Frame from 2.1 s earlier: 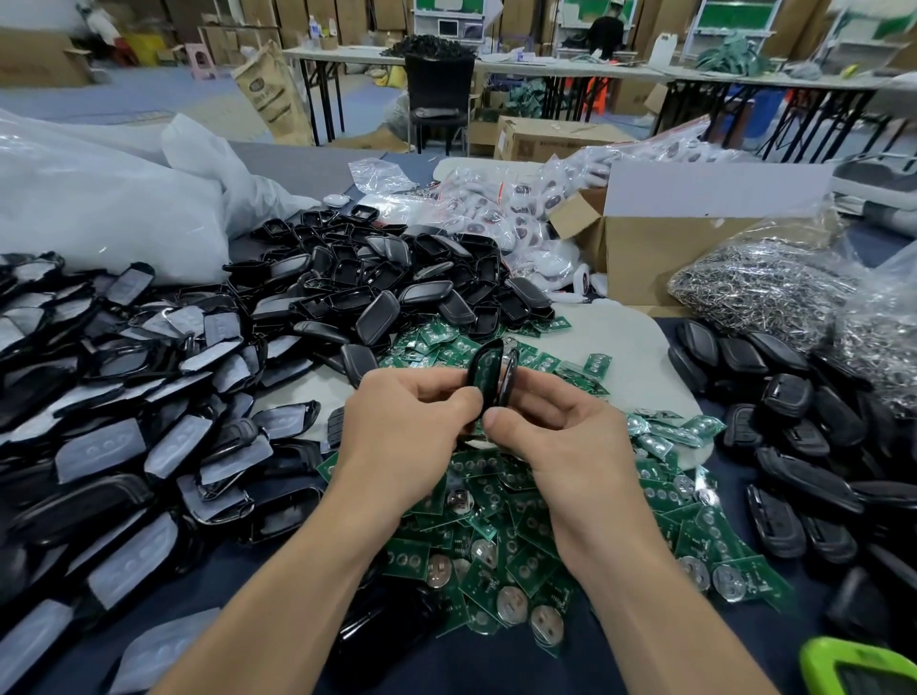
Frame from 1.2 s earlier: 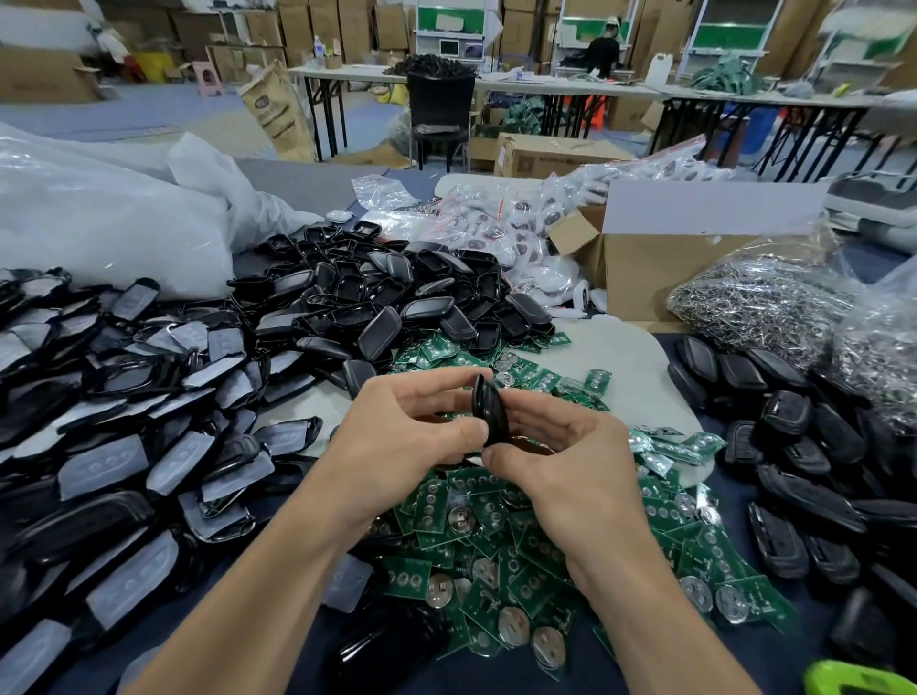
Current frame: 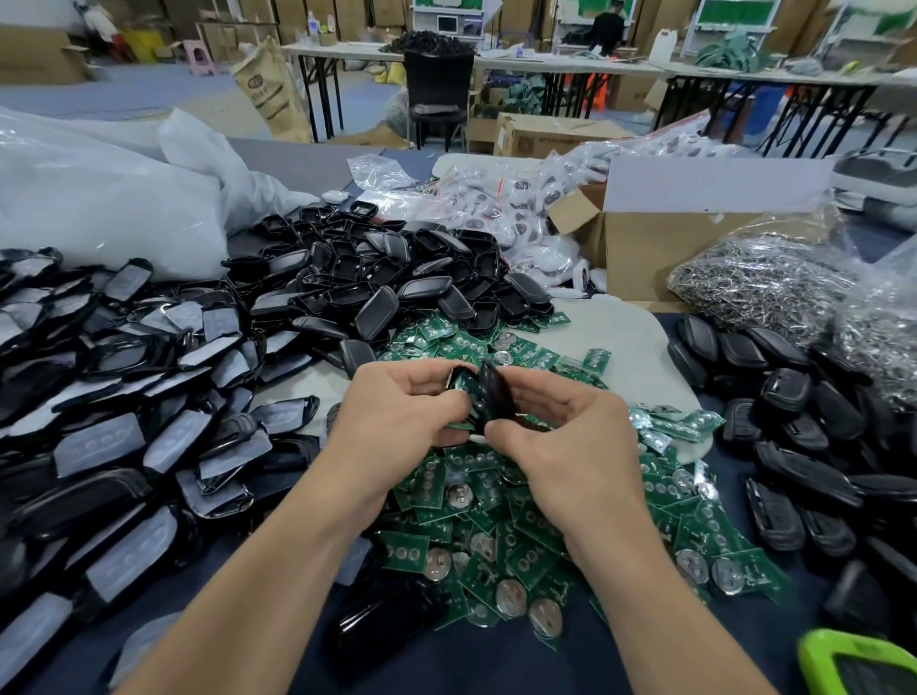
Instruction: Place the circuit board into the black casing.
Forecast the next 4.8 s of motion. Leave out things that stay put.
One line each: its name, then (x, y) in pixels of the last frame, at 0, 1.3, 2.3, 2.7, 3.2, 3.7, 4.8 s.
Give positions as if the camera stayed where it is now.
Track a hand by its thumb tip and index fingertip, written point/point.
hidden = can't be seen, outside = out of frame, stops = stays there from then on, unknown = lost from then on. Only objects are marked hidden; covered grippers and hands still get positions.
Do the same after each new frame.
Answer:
black key fob casing: (484, 397) (481, 398) (477, 409) (484, 416) (489, 412) (476, 404) (484, 405)
left hand: (467, 402)/(490, 374) (467, 421)/(481, 367) (481, 429)/(482, 366) (467, 378)/(479, 385) (460, 379)/(477, 377) (471, 371)/(490, 372) (476, 378)/(490, 371)
right hand: (480, 428)/(489, 380) (479, 433)/(476, 371) (471, 455)/(470, 389) (485, 443)/(472, 373) (483, 438)/(476, 359) (486, 399)/(481, 380) (492, 393)/(486, 382)

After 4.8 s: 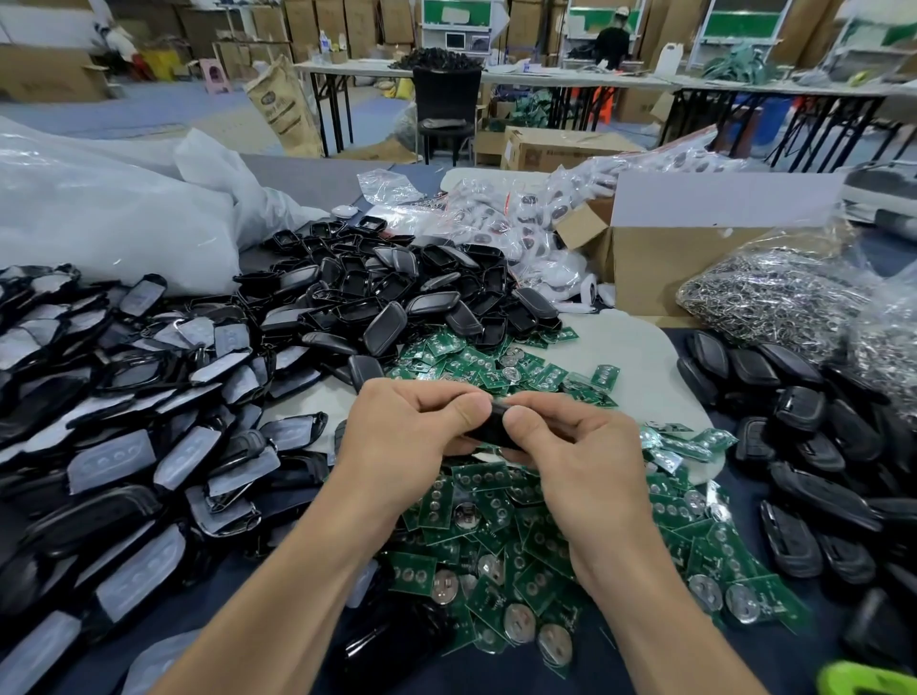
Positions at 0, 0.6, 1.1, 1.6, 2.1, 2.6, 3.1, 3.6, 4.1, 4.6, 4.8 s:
black key fob casing: (493, 424) (499, 395) (492, 404) (488, 406) (819, 349) (842, 348) stops
black casing half: (365, 370) (365, 370) (365, 370) (365, 370) (365, 370) (365, 370) (422, 390) (476, 410) (477, 407) (478, 398) (472, 398)
green circuit board: hidden hidden hidden hidden hidden (518, 432) (509, 417) (536, 401) (540, 386) (538, 394) (511, 393)
left hand: (484, 396)/(499, 389) (499, 384)/(525, 383) (487, 362)/(518, 384) (472, 365)/(508, 404) (419, 348)/(460, 367) (382, 384)/(341, 309) (369, 350)/(378, 352) (450, 374)/(475, 384) (440, 388)/(464, 387) (459, 387)/(460, 373) (461, 400)/(474, 371)
right hand: (500, 411)/(494, 400) (505, 404)/(494, 402) (485, 421)/(473, 408) (489, 421)/(479, 418) (608, 356)/(589, 352) (499, 439)/(499, 393) (515, 425)/(517, 375) (537, 407)/(540, 354) (544, 386)/(544, 376) (530, 400)/(556, 379) (511, 412)/(528, 392)

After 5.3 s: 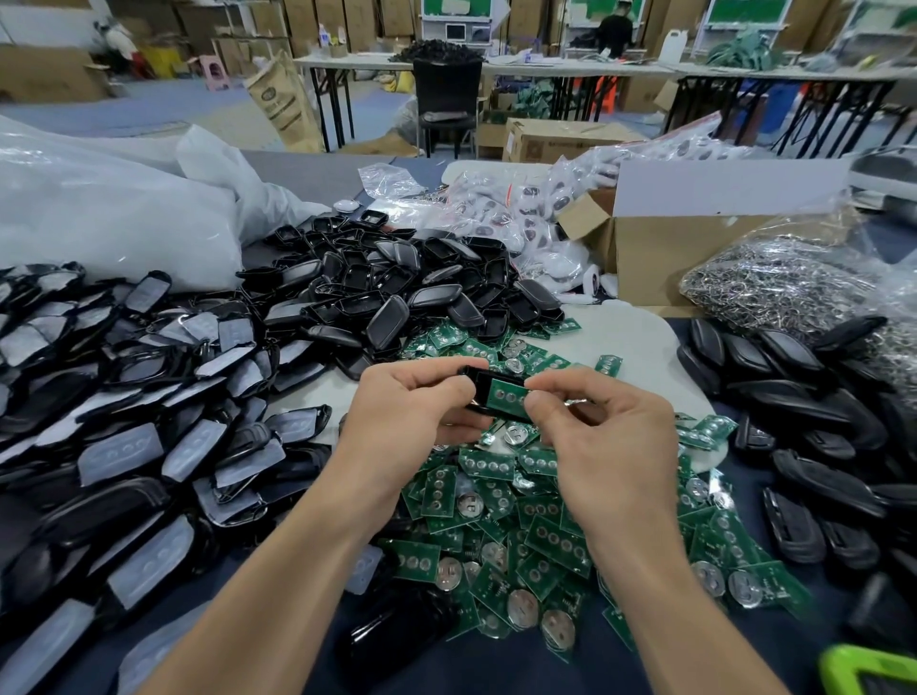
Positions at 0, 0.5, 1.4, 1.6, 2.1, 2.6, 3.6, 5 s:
left hand: (466, 383)/(490, 365) (489, 393)/(504, 376) (492, 402)/(502, 379) (498, 412)/(508, 373) (487, 410)/(501, 395) (493, 402)/(509, 394) (492, 407)/(507, 369) (485, 397)/(488, 368)
right hand: (523, 393)/(525, 379) (516, 395)/(517, 396) (522, 389)/(514, 383) (531, 387)/(527, 383) (517, 394)/(509, 399) (524, 392)/(508, 399) (531, 387)/(510, 382) (535, 389)/(536, 386)

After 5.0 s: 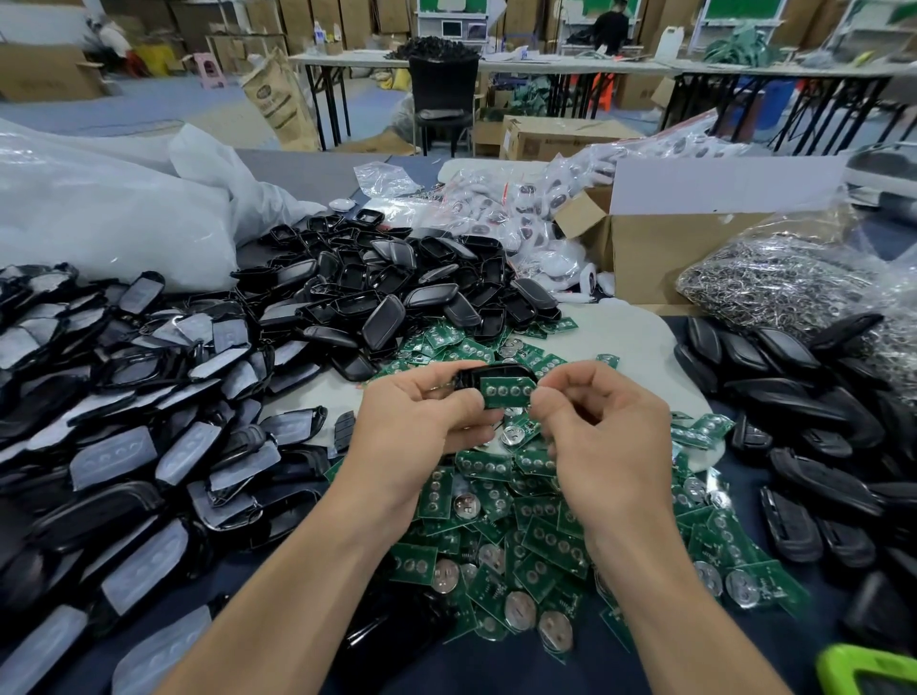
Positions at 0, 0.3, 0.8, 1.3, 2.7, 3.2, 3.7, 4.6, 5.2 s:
black casing half: (491, 380) (494, 379) (496, 385) (493, 391) (317, 324) (288, 313) (449, 366) (463, 364) (471, 360)
green circuit board: (507, 391) (508, 392) (511, 396) (505, 406) (322, 318) (292, 307) (456, 367) (470, 365) (474, 360)
black cover with gray button pad: (292, 426) (292, 426) (292, 426) (292, 426) (292, 426) (273, 434) (468, 432) (484, 403) (502, 395)
left hand: (481, 398)/(484, 370) (473, 400)/(484, 383) (482, 405)/(502, 371) (490, 412)/(501, 384) (308, 332)/(305, 324) (280, 320)/(272, 313) (435, 370)/(436, 356) (455, 368)/(453, 363) (449, 368)/(458, 356)
right hand: (532, 390)/(533, 388) (533, 390)/(537, 389) (538, 390)/(538, 403) (526, 394)/(532, 411) (349, 428)/(350, 415) (303, 421)/(311, 414) (491, 439)/(481, 425) (477, 425)/(484, 386) (518, 402)/(497, 386)

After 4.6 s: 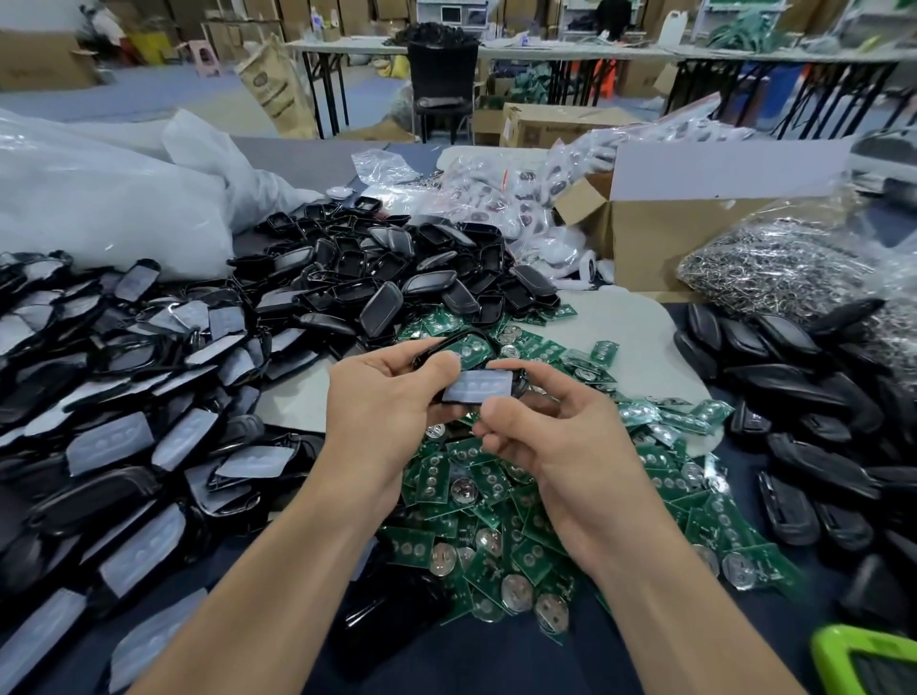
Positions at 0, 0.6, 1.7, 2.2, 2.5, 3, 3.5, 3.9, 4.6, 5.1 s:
black casing half: (461, 350) (470, 346) (492, 367) (495, 353) (475, 357) (475, 374) (471, 365) (466, 371) (480, 398) (476, 385)
green circuit board: (468, 351) (472, 346) hidden (494, 363) (476, 359) (477, 375) (474, 362) (470, 366) (476, 375) (480, 382)
black cover with gray button pad: (481, 385) (499, 377) (509, 377) (501, 382) (499, 381) (525, 374) (534, 390) (545, 399) (510, 395) (493, 411)
left hand: (453, 354)/(452, 349) (448, 354)/(456, 342) (480, 383)/(495, 348) (466, 362)/(488, 347) (450, 355)/(476, 359) (455, 367)/(477, 358) (449, 358)/(463, 358) (460, 379)/(468, 373) (492, 388)/(511, 368) (480, 394)/(483, 373)
right hand: (476, 411)/(483, 371) (517, 387)/(496, 371) (506, 378)/(503, 373) (517, 372)/(503, 368) (525, 365)/(495, 379) (549, 359)/(517, 383) (516, 420)/(536, 376) (533, 406)/(551, 381) (519, 409)/(538, 406) (478, 429)/(504, 424)

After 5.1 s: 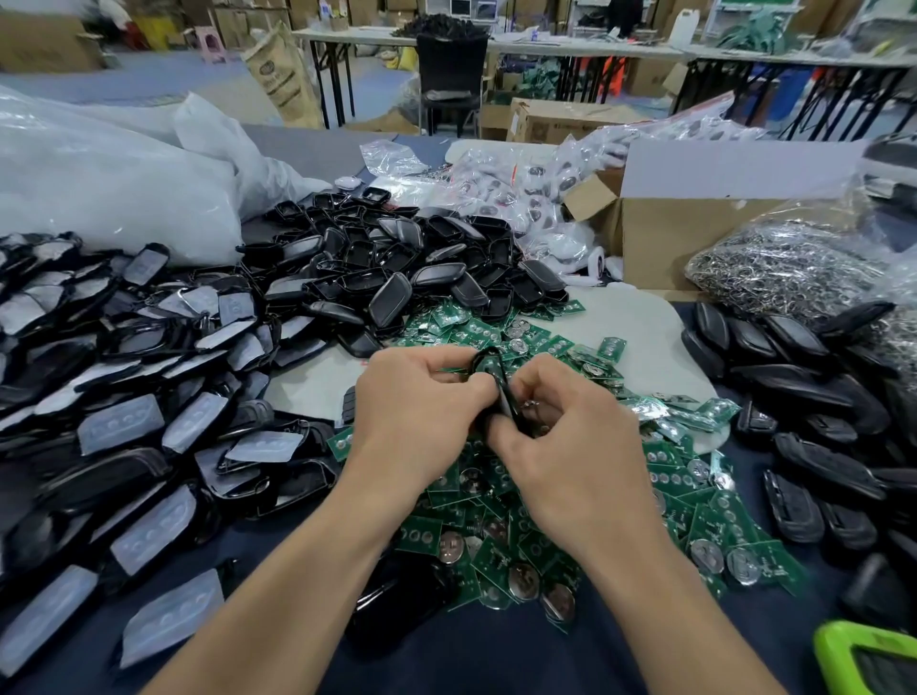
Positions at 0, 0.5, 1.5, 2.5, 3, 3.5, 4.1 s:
black casing half: (486, 375) (474, 376) (477, 375) (487, 381) (490, 374) (510, 378) (501, 387)
black cover with gray button pad: (507, 398) (534, 385) (524, 396) (513, 382) (507, 376) (519, 378) (507, 387)
left hand: (490, 384)/(493, 363) (479, 363)/(468, 343) (478, 366)/(475, 347) (496, 369)/(490, 353) (492, 379)/(513, 386) (501, 391)/(518, 371) (504, 408)/(497, 357)
right hand: (487, 419)/(514, 414) (537, 389)/(523, 367) (533, 398)/(508, 394) (515, 386)/(507, 369) (491, 401)/(507, 364) (495, 406)/(516, 370) (492, 431)/(501, 373)

